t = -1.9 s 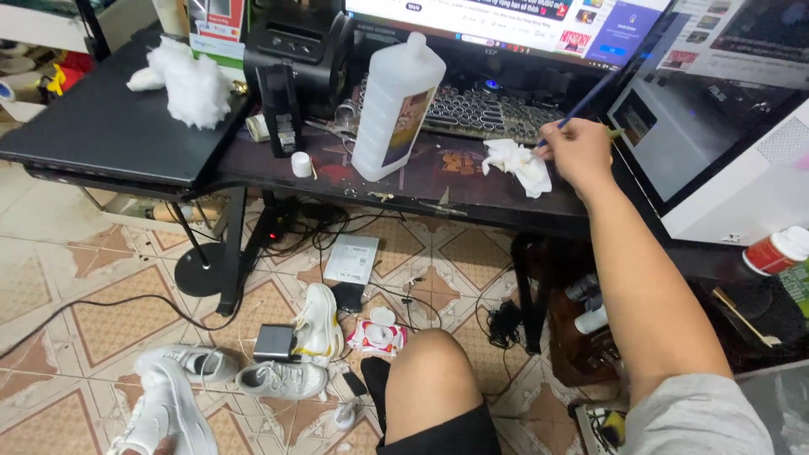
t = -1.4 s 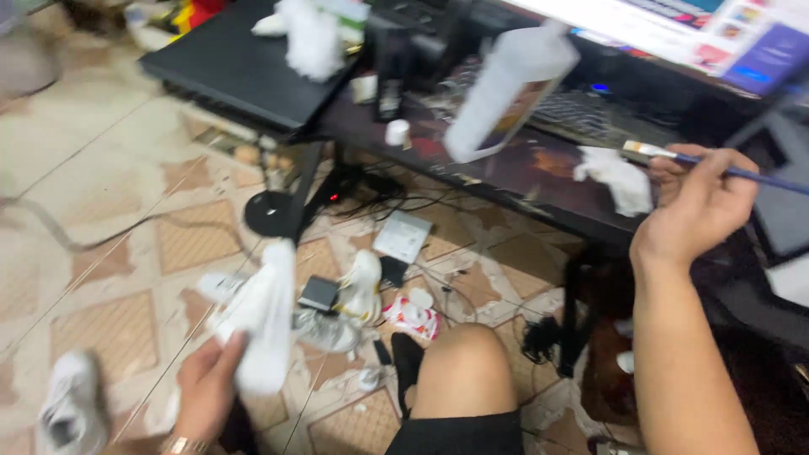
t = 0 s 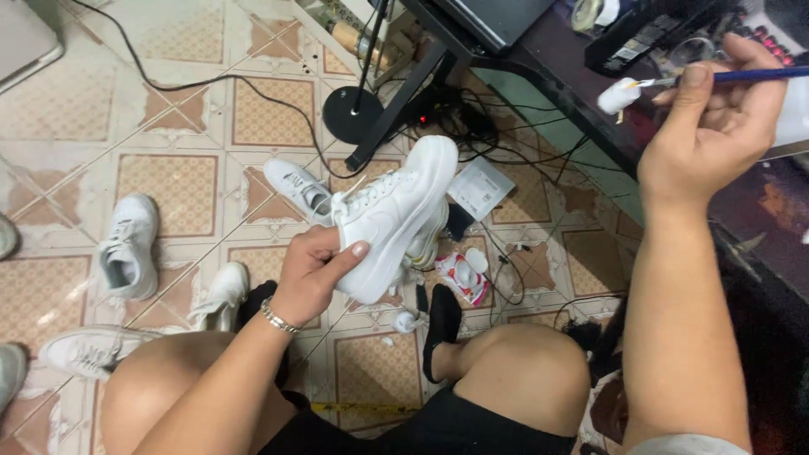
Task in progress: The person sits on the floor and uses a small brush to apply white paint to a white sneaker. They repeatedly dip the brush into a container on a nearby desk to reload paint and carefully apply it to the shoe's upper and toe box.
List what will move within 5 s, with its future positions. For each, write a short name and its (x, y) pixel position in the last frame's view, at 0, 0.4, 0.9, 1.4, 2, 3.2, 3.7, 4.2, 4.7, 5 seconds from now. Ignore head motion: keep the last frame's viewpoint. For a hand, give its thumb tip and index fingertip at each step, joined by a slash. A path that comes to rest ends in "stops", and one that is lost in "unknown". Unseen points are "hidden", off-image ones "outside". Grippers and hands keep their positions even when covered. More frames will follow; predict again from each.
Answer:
blue-handled paintbrush: (733, 76) (791, 83) (612, 224) (544, 230) (531, 226) (529, 253) (532, 240) (540, 245) (449, 258) (432, 267)
white leather sneaker: (394, 215) (402, 221) (387, 228) (379, 222) (382, 224) (382, 230) (381, 229) (381, 231) (378, 230) (374, 228)
left hand: (363, 246)/(346, 274) (372, 252)/(387, 253) (367, 238)/(320, 271) (359, 247)/(321, 274) (361, 250)/(309, 278) stops
right hand: (705, 64)/(725, 46) (712, 74)/(727, 59) (576, 202)/(584, 206) (482, 217)/(498, 221) (477, 215)/(489, 219) (459, 231)/(470, 238) (467, 225)/(479, 230) (479, 220)/(490, 224) (457, 231)/(437, 206) (444, 246)/(419, 218)

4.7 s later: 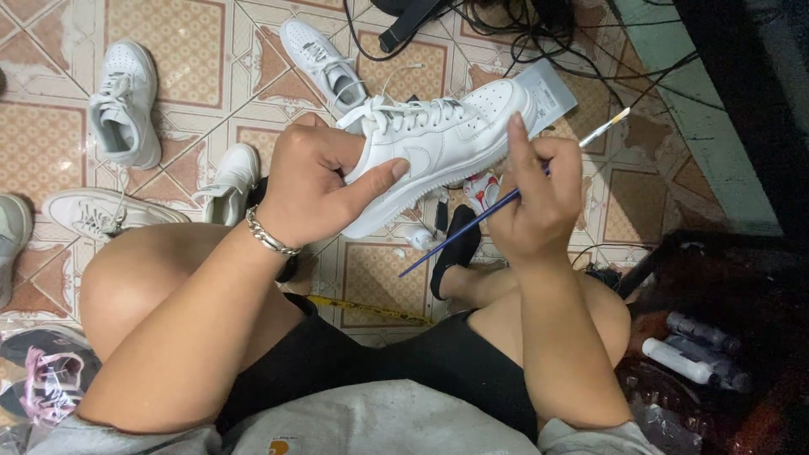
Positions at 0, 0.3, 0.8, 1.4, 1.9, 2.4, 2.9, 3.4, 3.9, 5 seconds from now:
blue-handled paintbrush: (512, 196) (488, 204) (552, 238) (548, 196) (571, 232) (543, 241) (517, 217) (506, 213) (609, 202) (594, 250)
white leather sneaker: (432, 145) (426, 141) (438, 126) (459, 126) (447, 116) (400, 106) (401, 111) (388, 106) (375, 126) (374, 138)
left hand: (402, 159)/(329, 190) (398, 157)/(327, 190) (403, 159)/(334, 190) (419, 178)/(366, 203) (391, 139)/(399, 153) (370, 107)/(360, 93) (375, 111)/(363, 97) (369, 109)/(357, 100) (343, 93)/(318, 125) (346, 99)/(300, 134)
right hand: (529, 161)/(517, 123) (507, 177)/(489, 137) (568, 162)/(607, 120) (539, 150)/(620, 111) (574, 185)/(606, 109) (510, 199)/(555, 138) (459, 191)/(498, 135) (446, 189)/(470, 143) (571, 161)/(585, 163) (498, 193)/(531, 212)

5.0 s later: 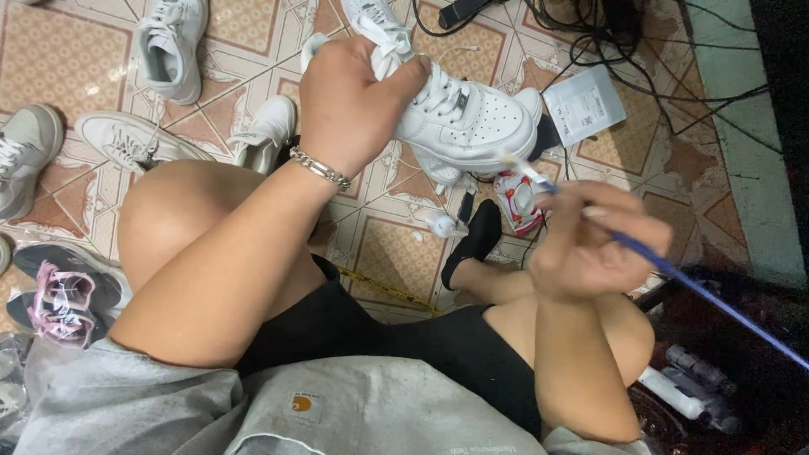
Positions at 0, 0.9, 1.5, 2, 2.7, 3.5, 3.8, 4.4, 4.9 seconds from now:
blue-handled paintbrush: (664, 265) (679, 228) (680, 210) (673, 222) (667, 222) (650, 222) (647, 223) (647, 237) (647, 229)
white leather sneaker: (440, 111) (439, 111) (438, 113) (441, 129) (447, 140) (447, 157) (446, 159) stops
left hand: (419, 65)/(366, 92) (425, 68)/(375, 96) (432, 75)/(410, 91) (442, 102)/(411, 97) (447, 132)/(423, 118) (447, 155)/(414, 139) (447, 156)/(413, 141) (448, 159)/(417, 140) (452, 166)/(417, 150)
right hand: (567, 190)/(601, 215) (617, 180)/(642, 205) (625, 181)/(651, 201) (602, 202)/(635, 215) (599, 205)/(632, 221) (587, 207)/(621, 212) (586, 201)/(627, 210) (575, 209)/(623, 223) (579, 208)/(617, 219)

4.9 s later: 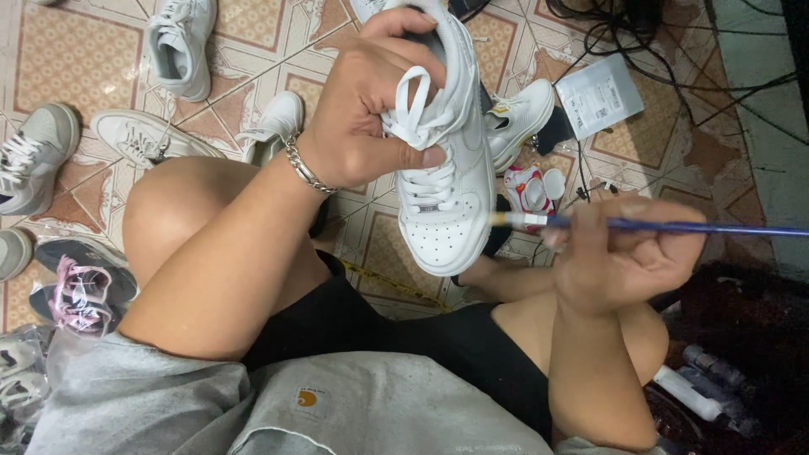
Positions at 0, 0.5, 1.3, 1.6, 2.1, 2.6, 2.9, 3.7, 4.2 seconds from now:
blue-handled paintbrush: (657, 226) (673, 227) (719, 245) (580, 181) (563, 249) (759, 293) outside outside outside
white leather sneaker: (442, 158) (445, 169) (532, 157) (510, 176) (610, 96) (509, 134) (514, 150) stops
left hand: (452, 160)/(417, 144) (443, 176)/(424, 166) (463, 178)/(466, 178) (485, 146)/(487, 163) (472, 215)/(516, 143) (473, 135)/(479, 145) (481, 153)/(501, 137) (486, 188)/(506, 147) (487, 188)/(504, 149)
right hand: (586, 204)/(626, 215) (622, 200)/(654, 217) (684, 175)/(687, 129) (547, 177)/(540, 133) (536, 186)/(652, 136) outside/(738, 179) outside outside outside

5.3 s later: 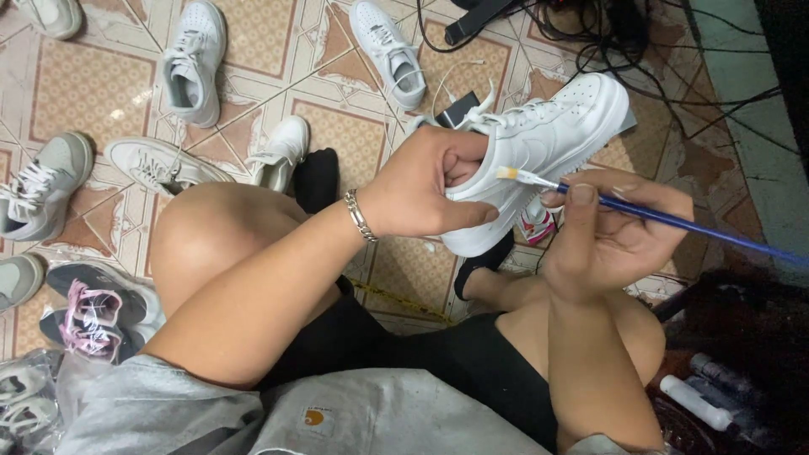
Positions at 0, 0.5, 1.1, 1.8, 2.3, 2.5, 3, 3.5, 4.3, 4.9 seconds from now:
blue-handled paintbrush: (657, 216) (650, 231) (647, 251) (652, 242) (658, 233) (656, 229) (659, 231) (658, 243) (653, 254) (652, 259)
white leather sneaker: (531, 149) (540, 153) (528, 153) (536, 159) (541, 165) (539, 167) (536, 169) (537, 163) (530, 157) (529, 160)
left hand: (496, 215)/(494, 195) (498, 220)/(481, 201) (499, 216)/(469, 196) (499, 224)/(473, 202) (496, 233)/(471, 209) (494, 233)/(454, 205) (492, 233)/(449, 201) (494, 231)/(466, 206) (501, 229)/(461, 200) (500, 231)/(465, 200)
right hand: (588, 184)/(628, 192) (580, 191)/(615, 209) (569, 200)/(603, 224) (581, 200)/(619, 222) (597, 197)/(632, 215) (598, 192)/(633, 215) (598, 190)/(630, 213) (591, 201)/(625, 224) (568, 205)/(605, 228) (565, 207)/(605, 229)

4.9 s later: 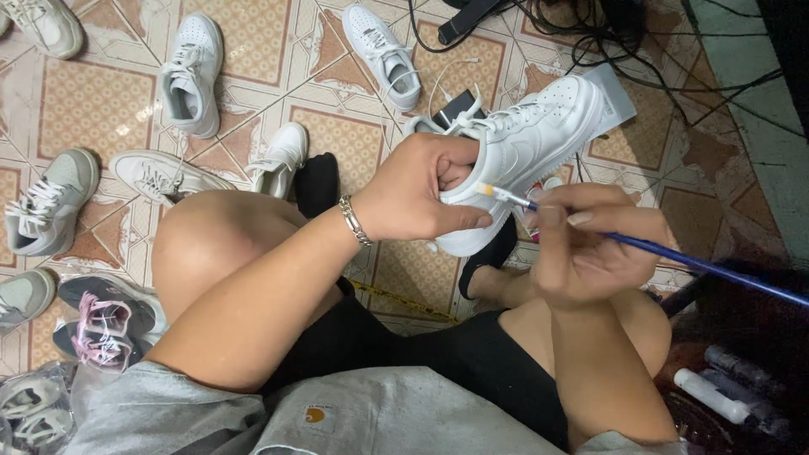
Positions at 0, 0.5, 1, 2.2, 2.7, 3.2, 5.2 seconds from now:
blue-handled paintbrush: (645, 245) (663, 222) (705, 218) hidden hidden (660, 193) hidden
white leather sneaker: (518, 152) (519, 152) (507, 149) (381, 45) stops
white sneaker with gray lining: (421, 126) (421, 126) (421, 126) (421, 126) (421, 126) (435, 152) (660, 232)
left hand: (495, 225)/(458, 195) (493, 225)/(451, 195) (473, 170)/(456, 176) (408, 121)/(382, 97) (439, 168)/(437, 151) (420, 173)/(419, 171) (480, 107)/(444, 131)
right hand: (556, 197)/(597, 218) (579, 181)/(610, 201) (629, 164)/(653, 182) unknown

